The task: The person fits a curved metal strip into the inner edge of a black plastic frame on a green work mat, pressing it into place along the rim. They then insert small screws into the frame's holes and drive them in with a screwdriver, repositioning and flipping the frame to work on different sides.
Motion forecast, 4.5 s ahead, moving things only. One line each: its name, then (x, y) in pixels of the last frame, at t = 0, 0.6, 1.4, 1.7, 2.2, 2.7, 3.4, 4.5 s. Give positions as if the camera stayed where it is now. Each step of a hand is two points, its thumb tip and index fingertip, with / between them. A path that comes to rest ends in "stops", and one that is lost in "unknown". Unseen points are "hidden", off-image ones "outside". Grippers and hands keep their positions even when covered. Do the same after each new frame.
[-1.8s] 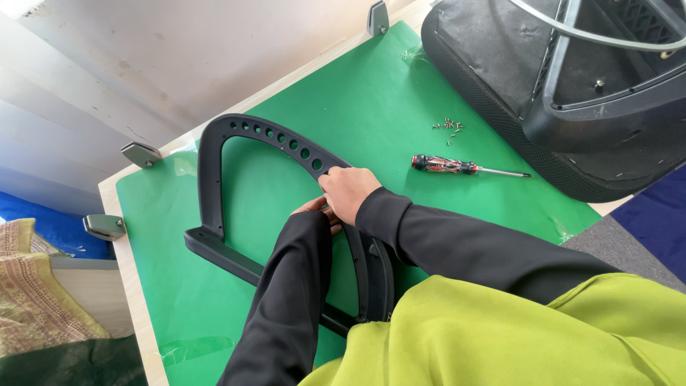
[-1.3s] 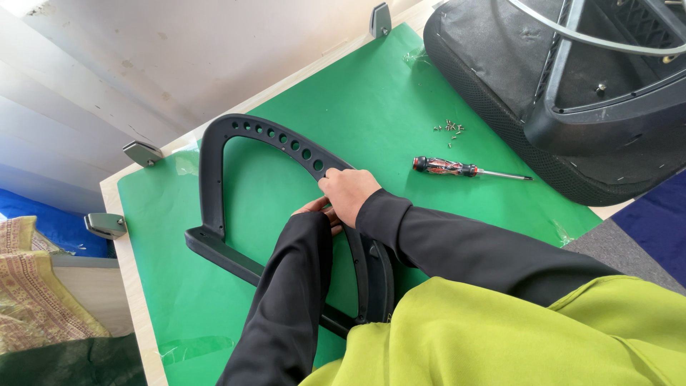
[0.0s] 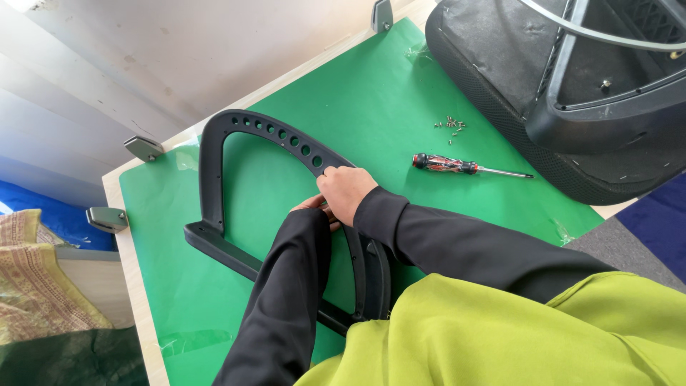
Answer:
left hand: (323, 201)/(329, 191) (334, 204)/(330, 192) (339, 205)/(337, 191) stops

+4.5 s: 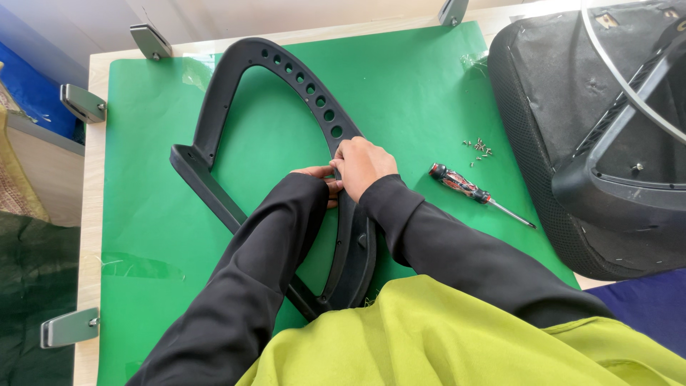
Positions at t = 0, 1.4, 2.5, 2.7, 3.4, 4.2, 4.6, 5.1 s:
black plastic frame with round holes: (331, 140) (330, 141) (331, 140) (332, 139) (329, 139) (328, 139) (328, 139) (348, 152)
right hand: (335, 161)/(342, 163) (336, 167)/(340, 168) (340, 152)/(339, 149) (340, 159)/(339, 157) (338, 168)/(336, 168) (339, 161)/(340, 163) (335, 154)/(335, 152) (488, 152)/(492, 146)

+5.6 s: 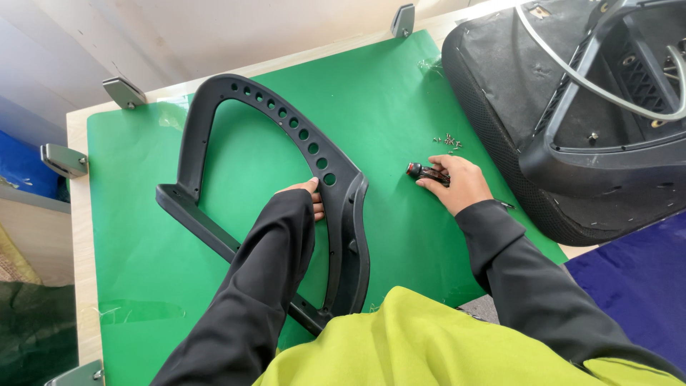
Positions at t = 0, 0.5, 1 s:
red and black screwdriver: (446, 179) (443, 126) (350, 136)
right hand: (420, 182)/(432, 159) (433, 121)/(441, 100) (346, 138)/(365, 85)

